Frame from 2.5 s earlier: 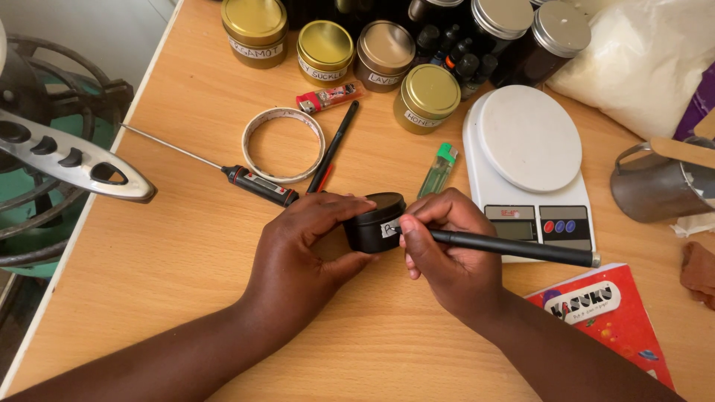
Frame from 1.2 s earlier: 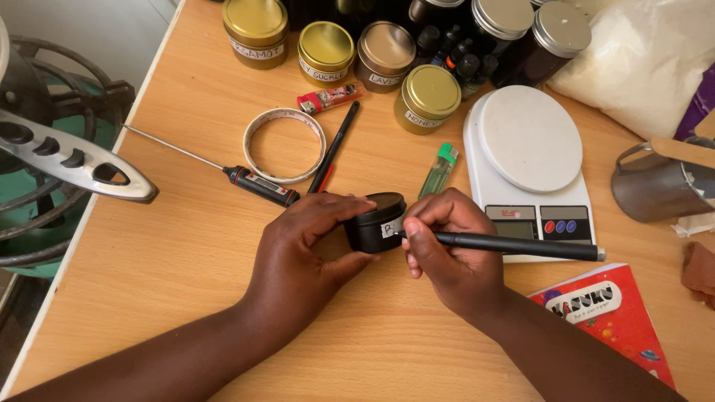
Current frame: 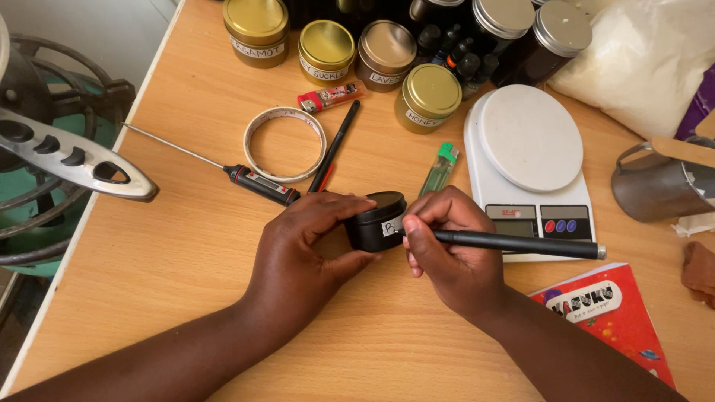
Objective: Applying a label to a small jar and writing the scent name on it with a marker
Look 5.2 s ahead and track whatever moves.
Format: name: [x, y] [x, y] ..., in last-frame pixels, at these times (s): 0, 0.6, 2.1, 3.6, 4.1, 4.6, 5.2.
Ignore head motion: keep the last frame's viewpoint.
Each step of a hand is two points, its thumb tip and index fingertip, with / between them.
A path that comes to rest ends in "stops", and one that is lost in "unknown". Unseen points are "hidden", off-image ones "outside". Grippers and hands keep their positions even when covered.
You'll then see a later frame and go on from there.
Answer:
left hand: [376, 255]/[374, 204] [377, 253]/[373, 203] [360, 254]/[370, 210] stops

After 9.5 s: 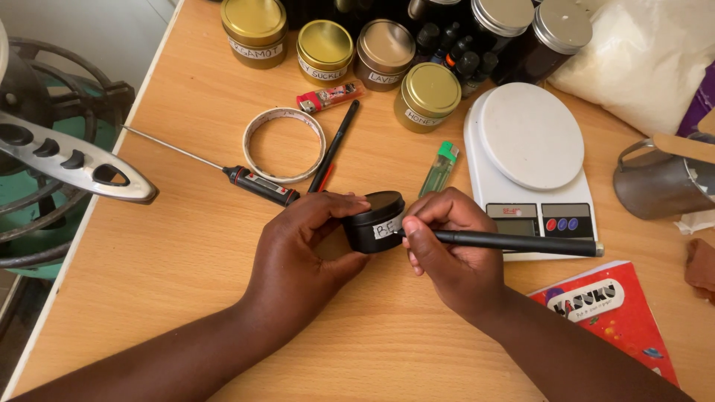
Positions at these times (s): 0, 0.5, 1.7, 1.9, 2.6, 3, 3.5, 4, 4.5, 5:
left hand: [361, 254]/[367, 208] [360, 255]/[367, 206] [364, 254]/[365, 207] [360, 253]/[367, 208] [374, 267]/[364, 209] [368, 249]/[369, 205] [371, 254]/[373, 211] stops

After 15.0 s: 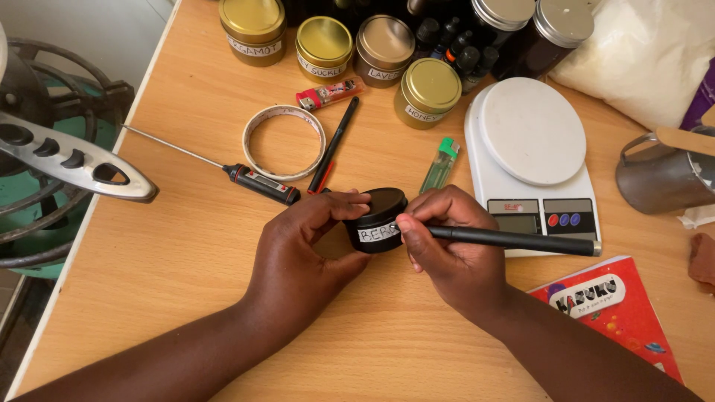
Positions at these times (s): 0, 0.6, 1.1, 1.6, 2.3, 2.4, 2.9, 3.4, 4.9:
black marker with silver end: [497, 238] [498, 239] [505, 238] [504, 233] [502, 237] [503, 237] [505, 228] stops
right hand: [404, 222]/[415, 228] [404, 222]/[416, 236] [409, 219]/[422, 237] [412, 218]/[425, 231] [407, 219]/[420, 233] [408, 217]/[422, 234] [415, 214]/[427, 228] [411, 217]/[423, 234] [425, 211]/[432, 224]

